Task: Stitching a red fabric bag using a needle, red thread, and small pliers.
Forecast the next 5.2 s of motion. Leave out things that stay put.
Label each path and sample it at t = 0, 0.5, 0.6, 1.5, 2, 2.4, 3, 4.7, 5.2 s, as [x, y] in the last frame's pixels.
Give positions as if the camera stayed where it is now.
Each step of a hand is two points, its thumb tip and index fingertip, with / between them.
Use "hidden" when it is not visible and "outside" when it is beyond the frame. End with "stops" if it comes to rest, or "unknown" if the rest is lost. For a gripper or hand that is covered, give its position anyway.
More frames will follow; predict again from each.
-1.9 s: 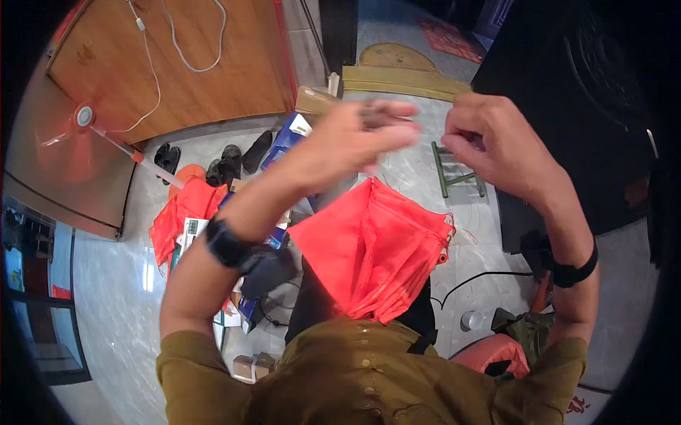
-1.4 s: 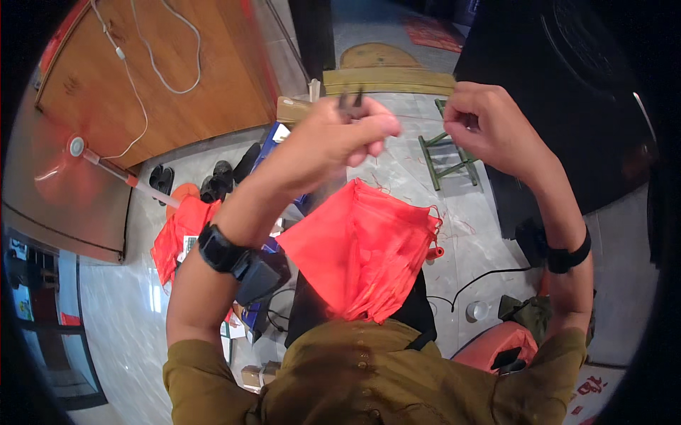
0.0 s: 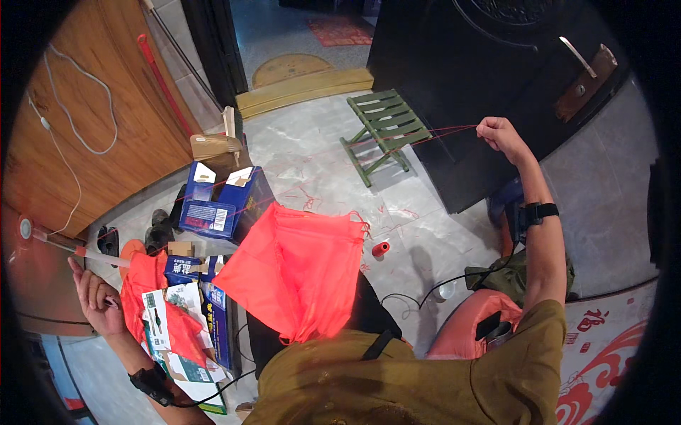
small metal thread snips: [109, 303] [89, 308] [88, 308] hidden hidden [333, 150] [275, 138] [254, 167] [238, 201]
length of red thread: [293, 168] [297, 169] [301, 173] [476, 170] [381, 160] [371, 157] [351, 123] [312, 187] [300, 194]
left hand: [73, 277]/[71, 255] [63, 290]/[59, 267] [63, 293]/[59, 273] [92, 309]/[90, 298] [333, 178]/[322, 159] [376, 161]/[371, 163] [316, 140]/[310, 145] [282, 147]/[298, 150] [267, 183]/[280, 188]
right hand: [477, 127]/[480, 134] [493, 135]/[496, 141] [497, 135]/[501, 143] [502, 141]/[506, 146] [394, 156]/[402, 153] [378, 152]/[387, 148] [397, 114]/[405, 123] [332, 208]/[335, 212] [353, 187]/[348, 180]

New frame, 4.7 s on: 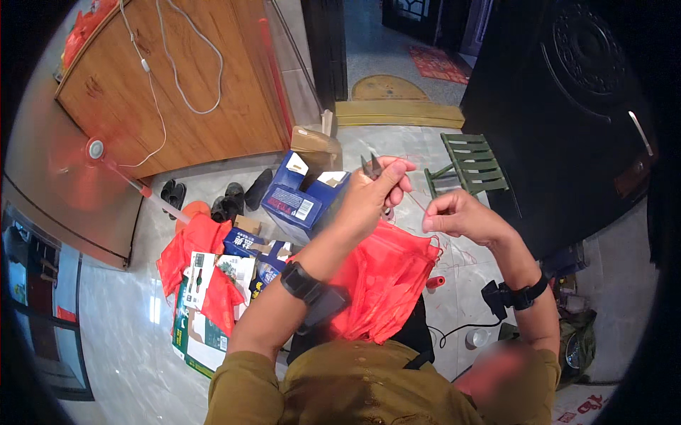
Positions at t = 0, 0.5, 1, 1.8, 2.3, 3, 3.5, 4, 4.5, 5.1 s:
small metal thread snips: [372, 170] [350, 194] [368, 214] [374, 202] [396, 183] [396, 163] [265, 151] [230, 198] [233, 280] [351, 291]
length of red thread: [415, 202] [405, 205] [401, 207] [411, 194] [425, 171] [430, 142] [365, 194] [382, 213] [392, 275] [369, 253]
thin sewing needle: hidden hidden hidden hidden [454, 137] [448, 98] hidden hidden hidden hidden
left hand: [403, 161]/[411, 168] [382, 187]/[389, 195] [396, 211]/[398, 208] [402, 199]/[405, 204] [428, 170]/[435, 177] [432, 152]/[445, 161] [270, 130]/[289, 127] [225, 199]/[222, 188] [233, 271]/[239, 270] [349, 278]/[355, 256]
right hand: [425, 225]/[425, 229] [443, 213]/[440, 205] [405, 214]/[403, 205] [422, 193]/[426, 188] [424, 157]/[430, 160] [416, 121]/[422, 124] [446, 256]/[450, 260] [541, 225]/[543, 229] [560, 246]/[557, 237] [369, 260]/[342, 223]

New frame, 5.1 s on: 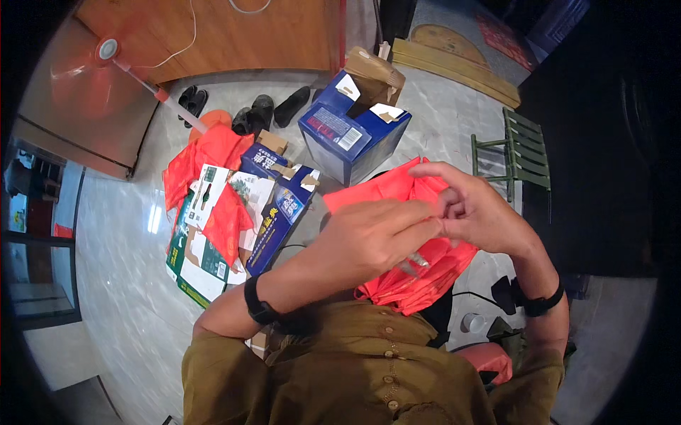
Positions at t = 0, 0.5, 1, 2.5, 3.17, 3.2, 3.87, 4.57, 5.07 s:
small metal thread snips: [413, 262] [380, 223] [373, 219] [387, 214] [389, 217] [390, 219] [403, 227] [404, 231] [405, 237]
length of red thread: [443, 221] [394, 217] [402, 227] [426, 219] [427, 217] [428, 217] [445, 215] [446, 219] [446, 221]
thin sewing needle: hidden hidden [392, 226] [421, 214] [425, 218] [425, 218] [438, 214] [440, 219] [441, 221]
left hand: [413, 244]/[432, 222] [371, 216]/[379, 205] [370, 218]/[376, 212] [413, 215]/[412, 208] [416, 222]/[416, 218] [417, 222]/[416, 218] [417, 221]/[430, 210] [423, 224]/[431, 215] [421, 226]/[432, 216]
right hand: [435, 227]/[416, 173] [402, 223]/[389, 192] [411, 228]/[414, 220] [426, 221]/[424, 184] [431, 218]/[433, 216] [432, 219]/[434, 216] [447, 220]/[452, 218] stops

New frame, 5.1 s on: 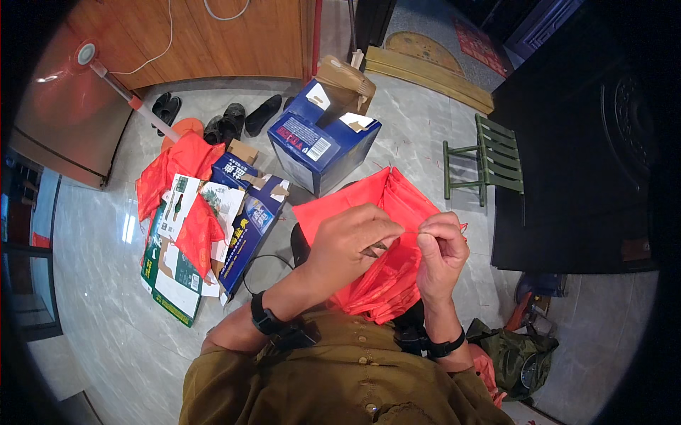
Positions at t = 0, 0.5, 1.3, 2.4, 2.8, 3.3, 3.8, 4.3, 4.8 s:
small metal thread snips: [373, 250] [376, 249] [381, 257] [376, 228] [392, 227] [375, 209] [356, 187] [372, 217] [361, 216]
length of red thread: [415, 233] [416, 235] [418, 238] [411, 228] [407, 227] [404, 216] [400, 200] [416, 217] [413, 217]
left hand: [389, 238]/[400, 229] [388, 240]/[402, 230] [383, 248]/[404, 234] [397, 231]/[400, 221] [401, 227]/[402, 218] [394, 210]/[394, 211] [379, 187]/[381, 185] [399, 225]/[398, 225] [384, 224]/[380, 232]
right hand: [418, 235]/[424, 233] [418, 237]/[424, 234] [418, 239]/[424, 238] [417, 227]/[418, 224] [407, 227]/[406, 224] [409, 224]/[407, 221] [411, 221]/[409, 218] [433, 206]/[431, 202] [445, 196]/[443, 196]

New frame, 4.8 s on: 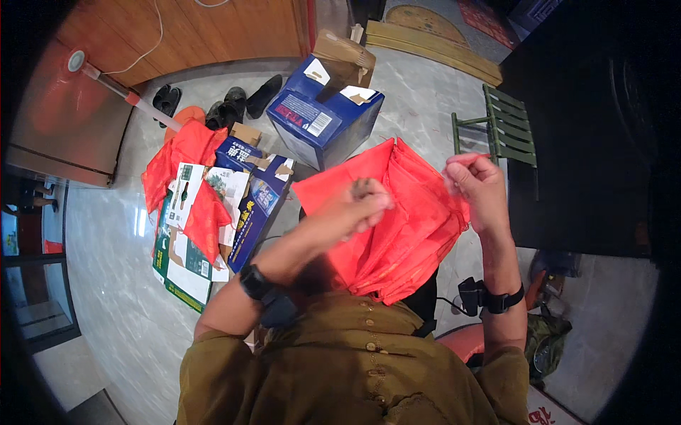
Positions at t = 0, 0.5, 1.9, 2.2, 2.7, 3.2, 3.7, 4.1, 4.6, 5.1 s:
small metal thread snips: [362, 190] [229, 201] [372, 188] [376, 192] [378, 199] [383, 207] [387, 210] [388, 210] stops
length of red thread: [418, 190] [349, 210] [416, 191] [419, 199] [443, 205] [436, 202] [436, 204] stops
thin sewing needle: hidden hidden [414, 191] [418, 199] [425, 197] [428, 201] [428, 204] stops
left hand: [387, 198]/[383, 206] [249, 198]/[248, 205] [408, 196]/[404, 190] [414, 205]/[407, 199] [409, 204]/[409, 200] [411, 205]/[413, 200] [411, 209]/[411, 203] stops
right hand: [452, 167]/[450, 167] [454, 207]/[454, 211] [422, 195]/[419, 188] [427, 197]/[426, 194] [452, 193]/[459, 192] [438, 203]/[444, 200] unknown

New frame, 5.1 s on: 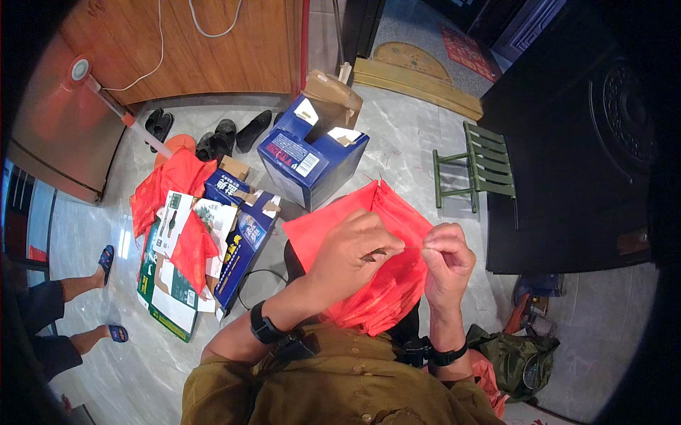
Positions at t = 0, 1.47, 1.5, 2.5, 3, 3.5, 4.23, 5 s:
small metal thread snips: [373, 255] [379, 242] [379, 242] [390, 228] [380, 235] [371, 232] [372, 241] [373, 242]
length of red thread: [417, 248] [418, 243] [418, 243] [437, 246] [417, 237] [413, 239] [421, 237] [421, 239]
thin sewing needle: [411, 248] [416, 243] [416, 243] [427, 237] [415, 234] [411, 240] [415, 235] [417, 238]
left hand: [389, 251]/[398, 245] [408, 249]/[404, 245] [407, 249]/[404, 245] [413, 246]/[411, 244] [401, 233]/[404, 227] [407, 245]/[404, 240] [398, 240]/[404, 233] [401, 243]/[405, 237]
right hand: [419, 250]/[427, 247] [425, 241]/[427, 237] [426, 241]/[427, 237] [443, 222]/[443, 205] [409, 249]/[409, 214] [418, 238]/[419, 235] [426, 240]/[430, 239] [426, 239]/[430, 238]

